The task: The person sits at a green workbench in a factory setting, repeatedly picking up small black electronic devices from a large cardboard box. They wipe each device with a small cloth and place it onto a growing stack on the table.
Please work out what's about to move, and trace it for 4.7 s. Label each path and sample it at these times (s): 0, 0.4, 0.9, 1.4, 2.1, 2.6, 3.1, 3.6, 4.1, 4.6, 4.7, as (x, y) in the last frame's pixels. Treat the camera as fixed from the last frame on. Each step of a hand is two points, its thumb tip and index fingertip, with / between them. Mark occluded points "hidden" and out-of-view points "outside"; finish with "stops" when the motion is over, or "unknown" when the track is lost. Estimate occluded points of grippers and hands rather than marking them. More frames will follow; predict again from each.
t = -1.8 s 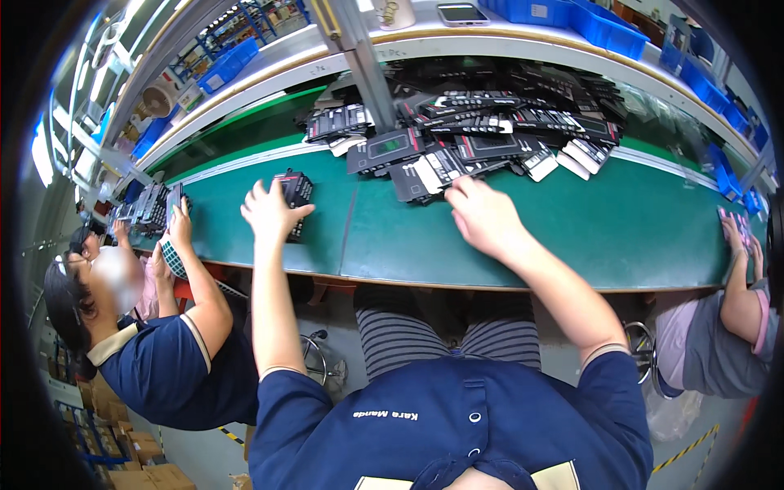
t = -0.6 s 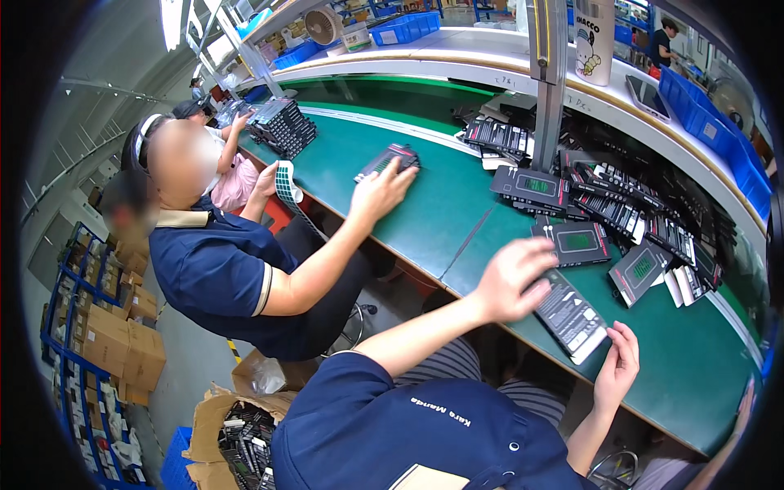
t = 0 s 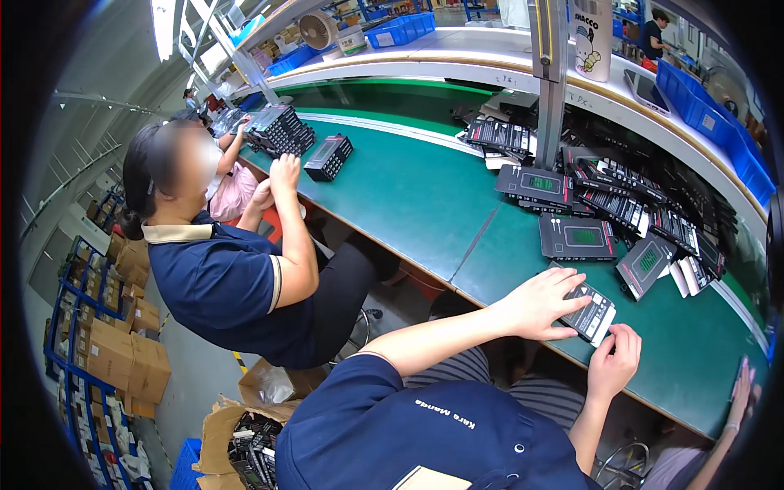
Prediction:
black retail box with green battery picture: (584, 311) (588, 319) (640, 343) (639, 357) (592, 357) (585, 364) (593, 379) (608, 382) (464, 260) (480, 284) (480, 284)
black retail box with green battery picture: (578, 238) (578, 238) (578, 238) (578, 238) (578, 238) (578, 238) (578, 238) (578, 238) (574, 239) (551, 326) (553, 335)
pink battery in clear tray: hidden (714, 344) (714, 344) (714, 344) (698, 338) (611, 353) hidden hidden hidden hidden hidden
left hand: (572, 332)/(588, 296) (570, 338)/(582, 295) (560, 332)/(576, 290) (580, 351)/(589, 310) (586, 350)/(598, 311) (577, 351)/(606, 305) (606, 290)/(594, 271) (586, 287)/(579, 279) (455, 244)/(448, 218) (526, 337)/(566, 319) (530, 338)/(566, 331)
right hand: (615, 339)/(614, 331) (611, 338)/(610, 332) (604, 348)/(607, 338) (633, 342)/(637, 332) (688, 350)/(696, 349) (610, 363)/(614, 336) (617, 303)/(615, 290) (587, 311)/(612, 308) (569, 264)/(564, 240) (636, 309)/(636, 288) (682, 316)/(694, 300)

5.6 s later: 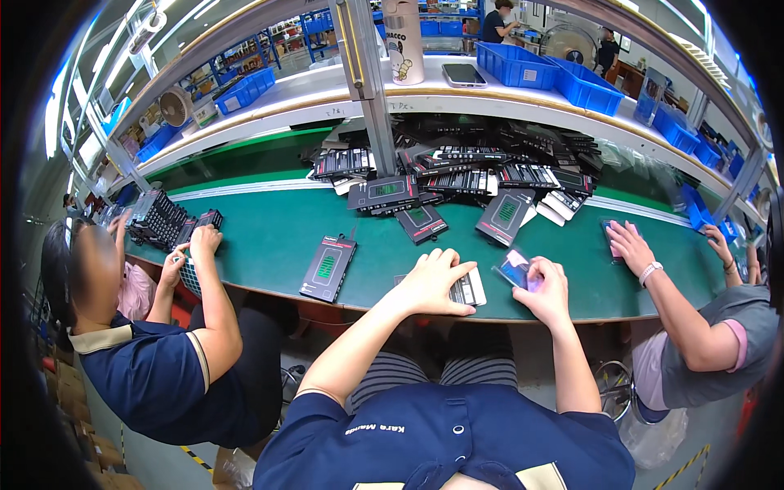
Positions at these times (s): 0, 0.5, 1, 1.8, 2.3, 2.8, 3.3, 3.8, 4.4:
black retail box with green battery picture: (458, 288) (462, 261) (448, 270) (316, 264) stops
black retail box with green battery picture: (503, 217) (503, 217) (503, 217) (497, 217) (469, 271) (472, 301) (479, 292) (468, 278) (465, 294)
pink battery in clear tray: (611, 239) (611, 239) (611, 239) (611, 239) (611, 239) (612, 238) (547, 265) (528, 277) (513, 290)
left hand: (467, 314)/(470, 263) (473, 283)/(450, 237) (439, 241)/(430, 240) (315, 259)/(300, 243) (441, 294)/(436, 257) (454, 328)/(467, 283) (478, 329)/(477, 316) (526, 317)/(506, 287) (465, 335)/(462, 313)
right hand: (515, 294)/(528, 281) (480, 282)/(469, 254) (465, 250)/(466, 241) (467, 257)/(471, 219) (448, 316)/(450, 284) (601, 238)/(619, 226) (543, 284)/(554, 267) (520, 298)/(538, 276) (517, 315)/(519, 291)

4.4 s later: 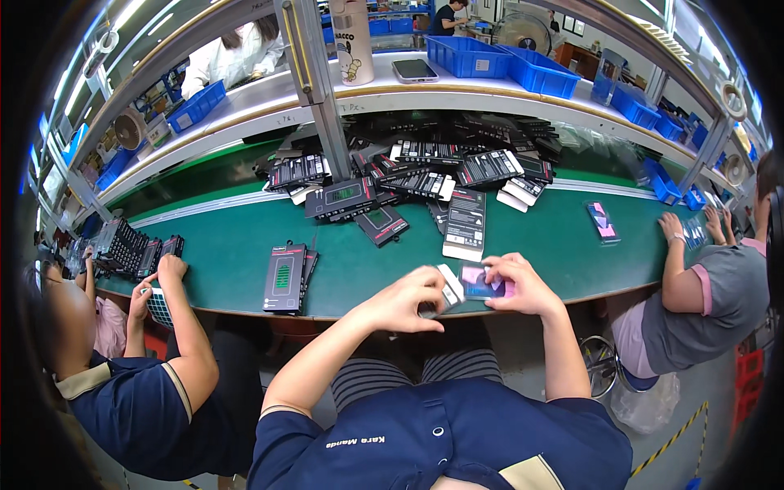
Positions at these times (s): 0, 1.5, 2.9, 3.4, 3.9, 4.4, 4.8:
black retail box with green battery picture: (435, 292) (385, 280) (278, 272) stops
black retail box with green battery picture: (464, 223) (464, 223) (451, 289) (440, 298) (419, 273) (418, 281) (369, 287)
pink battery in clear tray: (601, 222) (601, 222) (547, 250) (471, 295) hidden hidden hidden
left hand: (440, 333)/(434, 311) (375, 271)/(353, 240) (467, 308)/(458, 262) (443, 315)/(442, 266) (438, 260)/(409, 244) (420, 257)/(407, 251) (363, 279)/(333, 235)
right hand: (491, 306)/(490, 282) (400, 323)/(415, 316) (547, 259)/(557, 248) (481, 309)/(480, 289) (446, 250)/(433, 238) (430, 268)/(450, 256) (400, 327)/(414, 324)

